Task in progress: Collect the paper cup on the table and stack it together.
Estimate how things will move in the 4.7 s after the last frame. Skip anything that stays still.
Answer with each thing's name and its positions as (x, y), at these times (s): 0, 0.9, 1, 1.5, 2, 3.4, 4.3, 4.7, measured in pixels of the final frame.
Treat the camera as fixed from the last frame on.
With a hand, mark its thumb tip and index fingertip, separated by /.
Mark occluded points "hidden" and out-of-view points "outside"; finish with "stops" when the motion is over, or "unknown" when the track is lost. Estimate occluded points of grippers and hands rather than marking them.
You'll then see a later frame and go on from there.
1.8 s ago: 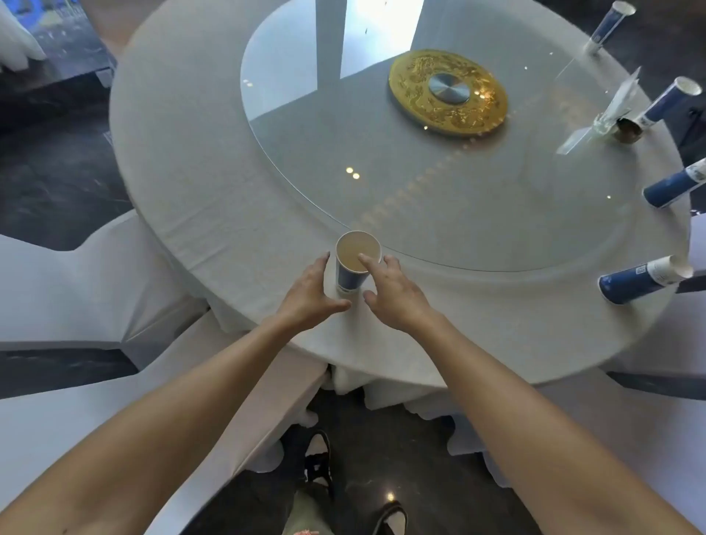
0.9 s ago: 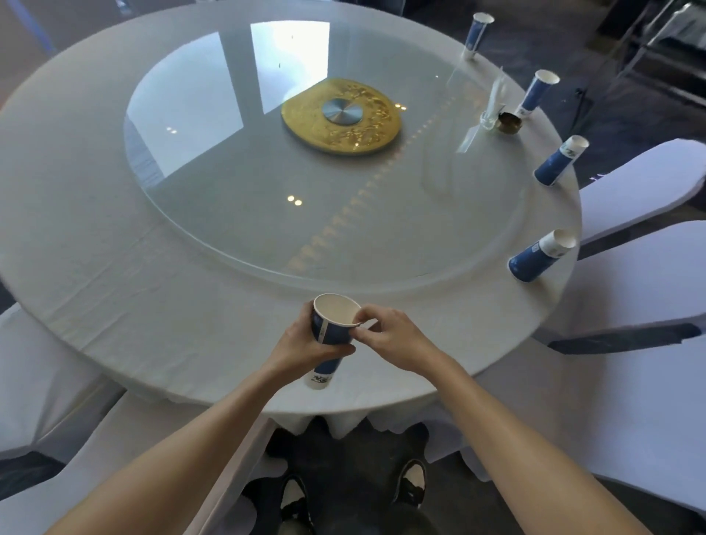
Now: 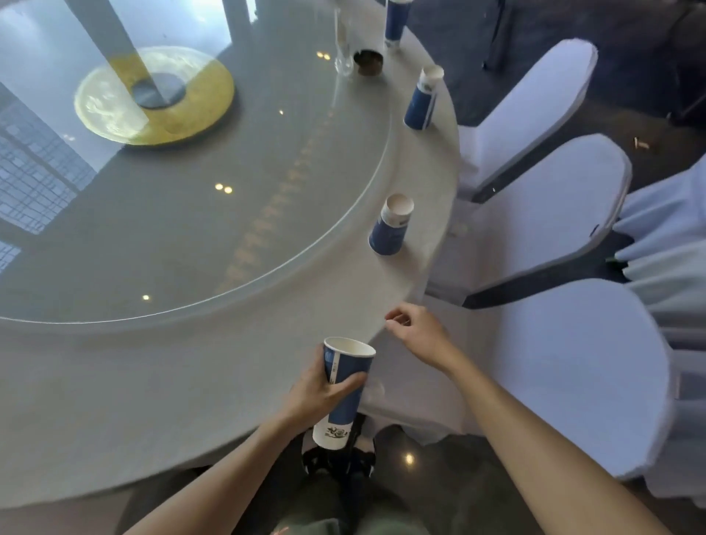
blue paper cup: (342, 392) (361, 399) (365, 398) (415, 349) (395, 307) (479, 220) outside outside
blue paper cup: (390, 225) (390, 225) (390, 225) (390, 225) (390, 225) (526, 299) outside outside
crumpled white tissue: hidden (372, 381) (384, 384) (420, 322) hidden hidden hidden hidden
left hand: (364, 377)/(343, 354) (370, 422)/(353, 387) (374, 421)/(356, 386) (432, 369)/(405, 336) (414, 332)/(385, 296) (506, 226)/(464, 201) outside outside/(705, 221)
right hand: (388, 322)/(386, 322) (385, 400)/(375, 388) (391, 390)/(389, 383) (418, 335)/(423, 325) (406, 299)/(398, 299) (540, 343)/(562, 315) outside outside

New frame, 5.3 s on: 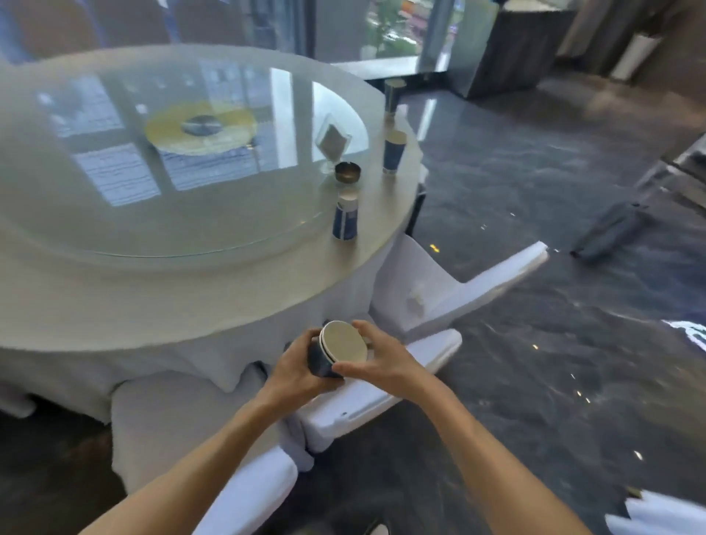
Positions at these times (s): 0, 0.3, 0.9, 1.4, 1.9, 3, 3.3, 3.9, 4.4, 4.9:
blue paper cup: (336, 349) (303, 327) (303, 334) (314, 344) (344, 311) (368, 263) (375, 256) (368, 194) (423, 193) (449, 201)
blue paper cup: (319, 359) (295, 342) (301, 347) (312, 358) (341, 325) (372, 278) (382, 271) (386, 206) (431, 201) hidden
blue paper cup: (346, 216) (346, 216) (346, 216) (346, 216) (346, 216) (346, 216) (353, 218) (413, 236) (429, 234) (443, 226)
crumpled white tissue: (345, 349) (345, 349) (345, 349) (348, 322) (351, 284) (368, 268) (375, 260) (362, 198) (418, 194) (447, 205)
left hand: (343, 376)/(327, 331) (319, 348)/(290, 320) (318, 344)/(293, 333) (331, 352)/(304, 344) (358, 325)/(332, 307) (388, 270)/(359, 265) (398, 263)/(365, 260) (394, 201)/(358, 202) (451, 202)/(410, 198) (473, 211)/(439, 207)
right hand: (333, 361)/(348, 320) (346, 316)/(345, 293) (352, 344)/(336, 331) (357, 368)/(352, 364) (345, 282)/(357, 280) (362, 215)/(335, 201) (375, 216)/(359, 204) (438, 249)/(431, 235) (452, 245)/(438, 228) (465, 192)/(447, 183)

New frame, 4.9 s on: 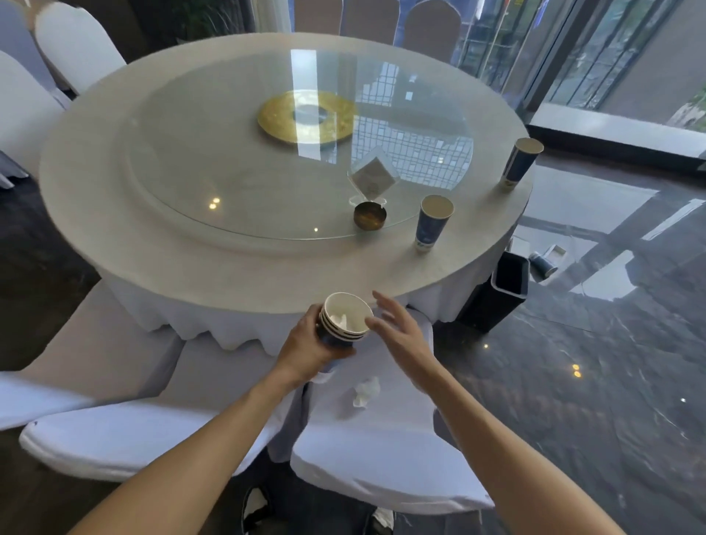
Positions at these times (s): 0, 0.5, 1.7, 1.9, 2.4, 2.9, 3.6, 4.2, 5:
blue paper cup: (344, 318) (333, 345) (352, 360) (378, 350) (431, 331) (507, 322) (440, 254) (403, 211) (518, 112)
blue paper cup: (330, 341) (320, 361) (339, 374) (363, 365) (417, 345) (497, 348) (439, 277) (409, 232) (523, 136)
blue paper cup: (431, 222) (431, 222) (431, 222) (431, 222) (431, 222) (431, 222) (431, 222) (427, 220) (517, 175)
crumpled white tissue: (341, 321) (328, 347) (347, 362) (373, 354) hidden hidden hidden hidden hidden
crumpled white tissue: (366, 392) (366, 392) (385, 362) (388, 336) (442, 327) (500, 317) (436, 253) (399, 212) (510, 113)
left hand: (356, 353)/(334, 316) (340, 373)/(322, 337) (358, 385)/(346, 350) (386, 379)/(374, 340) (442, 361)/(424, 317) (537, 345)/(491, 319) (463, 266)/(425, 255) (425, 220)/(391, 217) (540, 121)/(505, 112)
right hand: (362, 322)/(369, 295) (344, 345)/(348, 327) (384, 357)/(383, 357) (386, 333)/(385, 331) (448, 337)/(434, 344) (547, 314)/(531, 310) (486, 244)/(477, 192) (434, 223)/(432, 199) (524, 168)/(524, 153)

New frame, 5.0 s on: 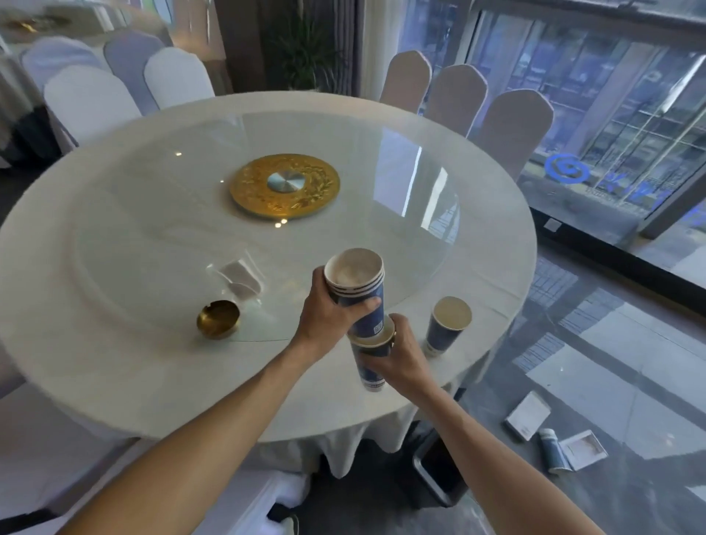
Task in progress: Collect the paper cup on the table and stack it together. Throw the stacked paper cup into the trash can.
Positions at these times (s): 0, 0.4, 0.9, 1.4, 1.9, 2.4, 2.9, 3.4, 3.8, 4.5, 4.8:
blue paper cup: (355, 278) (415, 325) (412, 310) (416, 290) (501, 308) (542, 311) (612, 322) (587, 398) (505, 436) (464, 448) (492, 447)
blue paper cup: (373, 355) (414, 370) (410, 346) (406, 321) (477, 334) (525, 339) (608, 359) hidden hidden hidden hidden
blue paper cup: (446, 325) (446, 325) (446, 325) (459, 311) (558, 270) (621, 363) (582, 417) (571, 424) hidden hidden hidden
crumpled white tissue: (353, 274) (414, 324) (410, 307) (418, 288) (503, 306) (544, 306) (612, 316) (585, 397) (502, 438) (462, 448) hidden
left hand: (379, 303)/(342, 270) (440, 349)/(395, 303) (431, 328)/(398, 299) (434, 308)/(408, 281) (517, 326)/(500, 294) (559, 326)/(535, 301) (631, 343)/(602, 315) (574, 382)/(577, 397) (497, 426)/(497, 426) (454, 455)/(455, 453) (471, 438)/(470, 433)
right hand: (359, 357)/(381, 331) (405, 362)/(422, 323) (433, 341)/(455, 305) (451, 308)/(481, 284) (569, 256)/(599, 251) (612, 348)/(679, 351) (580, 404)/(608, 398) (579, 424)/(598, 397) (507, 446)/(506, 437) (464, 464)/(463, 464) (501, 454)/(498, 452)

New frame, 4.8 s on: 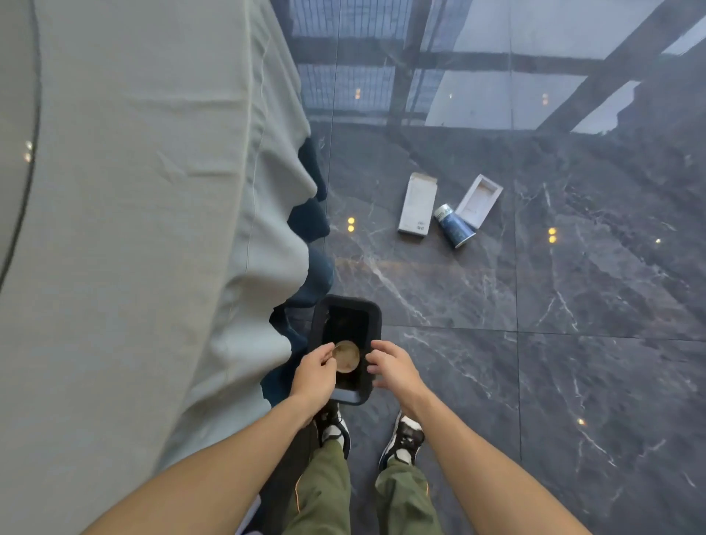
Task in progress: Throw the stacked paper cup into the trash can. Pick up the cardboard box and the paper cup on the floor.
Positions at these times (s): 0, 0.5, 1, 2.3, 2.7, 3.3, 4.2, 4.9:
blue paper cup: (455, 226) (455, 226) (455, 226) (455, 226) (455, 226) (455, 226) (455, 226) (485, 185)
white cardboard box: (417, 204) (417, 204) (417, 204) (417, 204) (417, 204) (421, 206) (433, 190) (436, 185)
white cardboard box tray: (479, 201) (479, 201) (479, 201) (479, 201) (479, 201) (472, 200) (447, 180) (450, 186)
left hand: (330, 361)/(331, 344) (466, 342)/(423, 290) (642, 219)/(559, 166) (473, 143)/(440, 130) (444, 186)/(419, 179) (433, 200)/(411, 194) (446, 171)/(433, 176) (453, 180)/(436, 176)
right hand: (371, 358)/(371, 345) (524, 353)/(515, 311) (690, 235)/(699, 178) (515, 139)/(538, 126) (471, 186)/(497, 173) (480, 202)/(486, 205) (466, 176)/(465, 186) (480, 180)/(491, 181)

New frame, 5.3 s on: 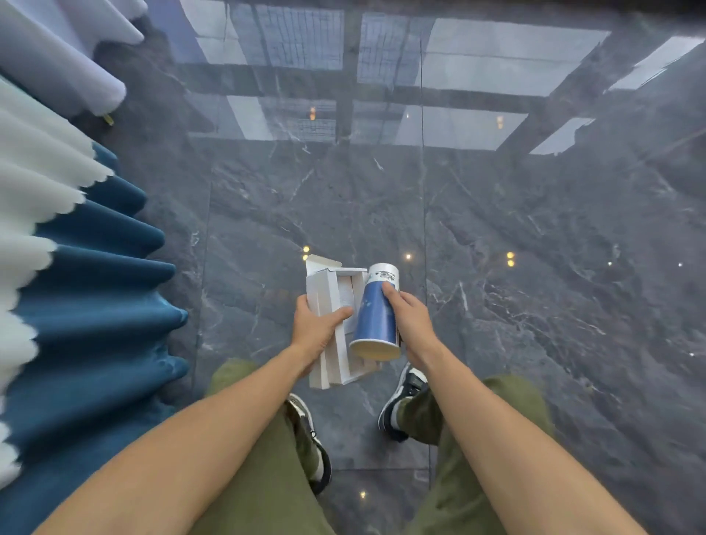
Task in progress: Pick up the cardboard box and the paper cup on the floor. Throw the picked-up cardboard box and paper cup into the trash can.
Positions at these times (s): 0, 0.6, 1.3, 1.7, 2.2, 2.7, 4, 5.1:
blue paper cup: (377, 313) outside outside outside outside hidden hidden hidden
white cardboard box: (321, 322) outside outside outside outside outside outside outside
white cardboard box tray: (346, 324) outside outside outside outside outside outside hidden
left hand: (350, 312)/(321, 301) (214, 471)/(171, 443) outside outside outside outside outside outside
right hand: (383, 287)/(379, 300) outside/(310, 469) outside outside outside outside outside outside

